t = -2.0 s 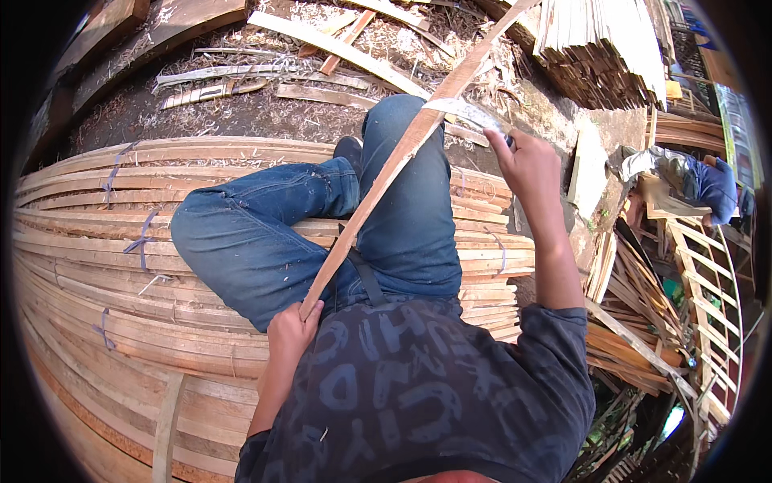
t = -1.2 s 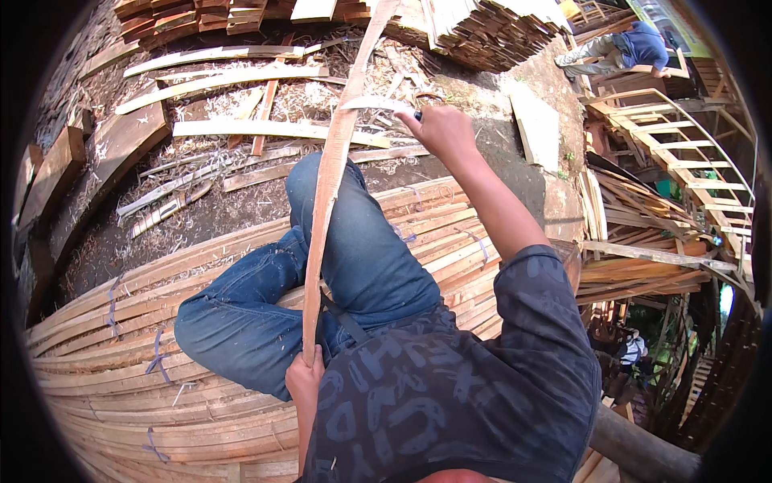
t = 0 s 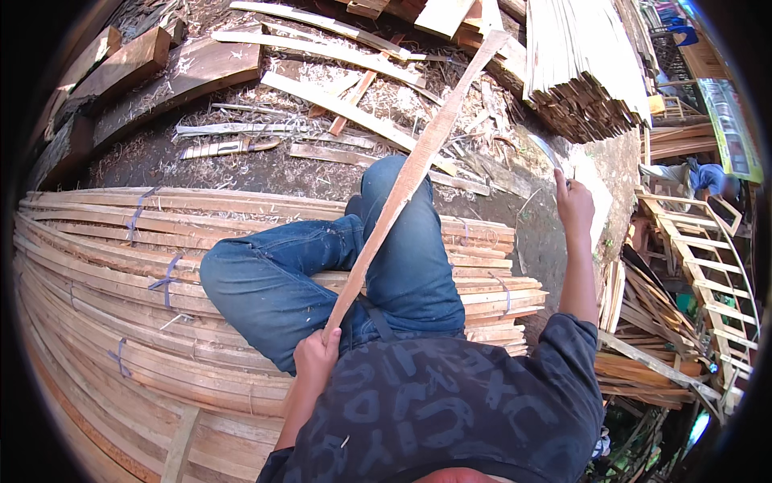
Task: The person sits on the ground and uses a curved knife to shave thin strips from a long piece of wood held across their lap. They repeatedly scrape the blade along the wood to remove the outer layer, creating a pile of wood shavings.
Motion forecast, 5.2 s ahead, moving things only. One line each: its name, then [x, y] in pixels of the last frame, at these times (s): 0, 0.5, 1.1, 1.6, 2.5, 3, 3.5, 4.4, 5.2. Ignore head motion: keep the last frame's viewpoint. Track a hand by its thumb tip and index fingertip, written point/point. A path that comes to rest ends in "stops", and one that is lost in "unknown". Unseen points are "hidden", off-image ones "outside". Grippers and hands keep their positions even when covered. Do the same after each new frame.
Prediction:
long shaped wooden strip: [419, 165] [419, 169] [359, 152] [373, 202] [397, 203] [424, 204] [425, 210] [416, 209] [417, 215]
curved knife with wooden handle: [556, 165] [442, 193] [466, 211] [447, 185] [457, 179] [482, 239] [551, 190] [585, 193] [471, 210]
left hand: [337, 328]/[329, 341] [330, 317]/[327, 330] [254, 307]/[255, 311] [275, 346]/[271, 354] [327, 287]/[317, 302] [351, 293]/[339, 311] [349, 289]/[339, 308] [349, 285]/[341, 302] [356, 283]/[348, 302]
right hand: [555, 170]/[563, 195] [446, 198]/[449, 218] [460, 213]/[442, 238] [426, 196]/[426, 207] [444, 198]/[435, 202] [479, 254]/[487, 263] [546, 202]/[544, 221] [580, 204]/[573, 227] [464, 221]/[494, 223]

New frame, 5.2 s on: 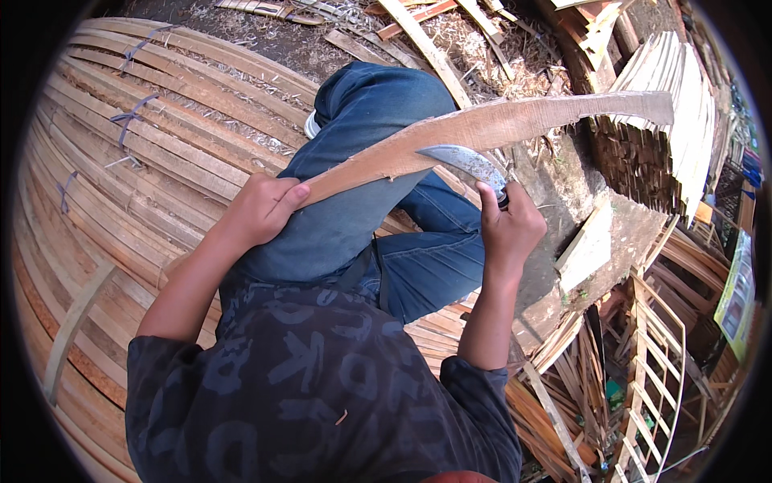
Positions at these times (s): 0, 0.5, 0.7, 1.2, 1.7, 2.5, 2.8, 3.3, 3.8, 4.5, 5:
long shaped wooden strip: [422, 144] [419, 140] [426, 136] [435, 131] [433, 140] [420, 147] [429, 154] [425, 141] [423, 136] [421, 136] [422, 130]
curved knife with wooden handle: [487, 174] [469, 211] [482, 209] [492, 183] [458, 193] [458, 159] [482, 166] [461, 160] [452, 167] [453, 182] [564, 208]
left hand: [308, 187]/[290, 206] [317, 214]/[284, 201] [313, 223]/[278, 203] [311, 214]/[276, 202] [313, 206]/[280, 206] [318, 206]/[286, 208] [321, 206]/[291, 205] [321, 203]/[293, 201] [317, 200]/[287, 201] stops
right hand: [473, 181]/[505, 203] [438, 217]/[446, 229] [443, 230]/[464, 225] [467, 207]/[467, 200] [445, 213]/[433, 215] [459, 180]/[472, 190] [476, 185]/[488, 198] [450, 181]/[458, 195] [444, 194]/[435, 213] [448, 219]/[437, 240] [560, 225]/[533, 229]

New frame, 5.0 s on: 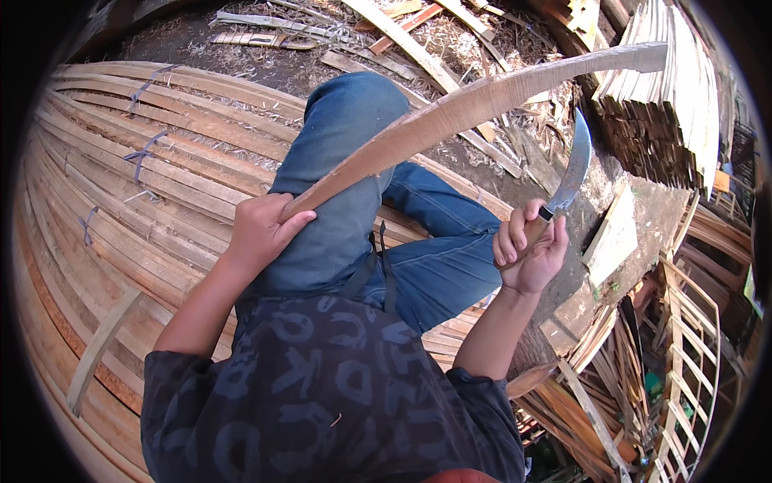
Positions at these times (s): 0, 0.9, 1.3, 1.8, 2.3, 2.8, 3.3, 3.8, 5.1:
long shaped wooden strip: [410, 135] [412, 143] [418, 137] [419, 138] [416, 133] [418, 135] [415, 128] [404, 121] [404, 118]
curved knife with wooden handle: [564, 193] [447, 159] [456, 153] [470, 140] [461, 144] [461, 148] [476, 172] [447, 147] [620, 221]
right hand: [564, 212]/[534, 220] [441, 191]/[462, 173] [444, 184]/[457, 183] [461, 154]/[482, 169] [443, 174]/[453, 185] [437, 187]/[446, 186] [457, 215]/[455, 218] [434, 181]/[435, 191] [613, 208]/[600, 204]

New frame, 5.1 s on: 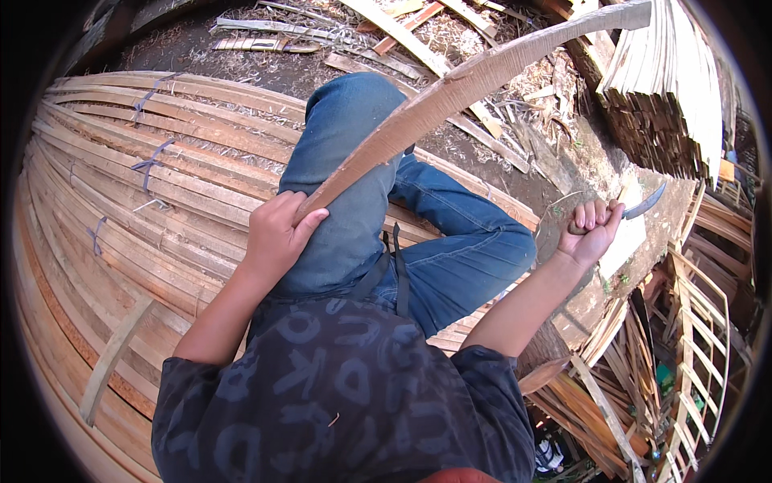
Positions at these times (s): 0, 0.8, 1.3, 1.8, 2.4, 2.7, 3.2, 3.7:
long shaped wooden strip: [413, 120] [423, 125] [418, 124] [413, 112] [414, 119] [406, 105] [400, 106] [407, 101]
curved knife with wooden handle: [628, 214] [475, 141] [663, 246] [465, 124] [568, 165] [535, 183] [582, 292] [575, 242]
left hand: [327, 211]/[302, 212] [332, 212]/[308, 211] [328, 211]/[306, 209] [326, 209]/[307, 206] [326, 210]/[304, 212] [318, 205]/[301, 205] [318, 202]/[306, 194] [322, 205]/[306, 198]
right hand: [621, 201]/[608, 198] [483, 169]/[458, 181] [659, 247]/[650, 232] [459, 161]/[457, 173] [549, 191]/[538, 191] [570, 301]/[499, 196] [560, 414]/[541, 326] [559, 261]/[545, 215]

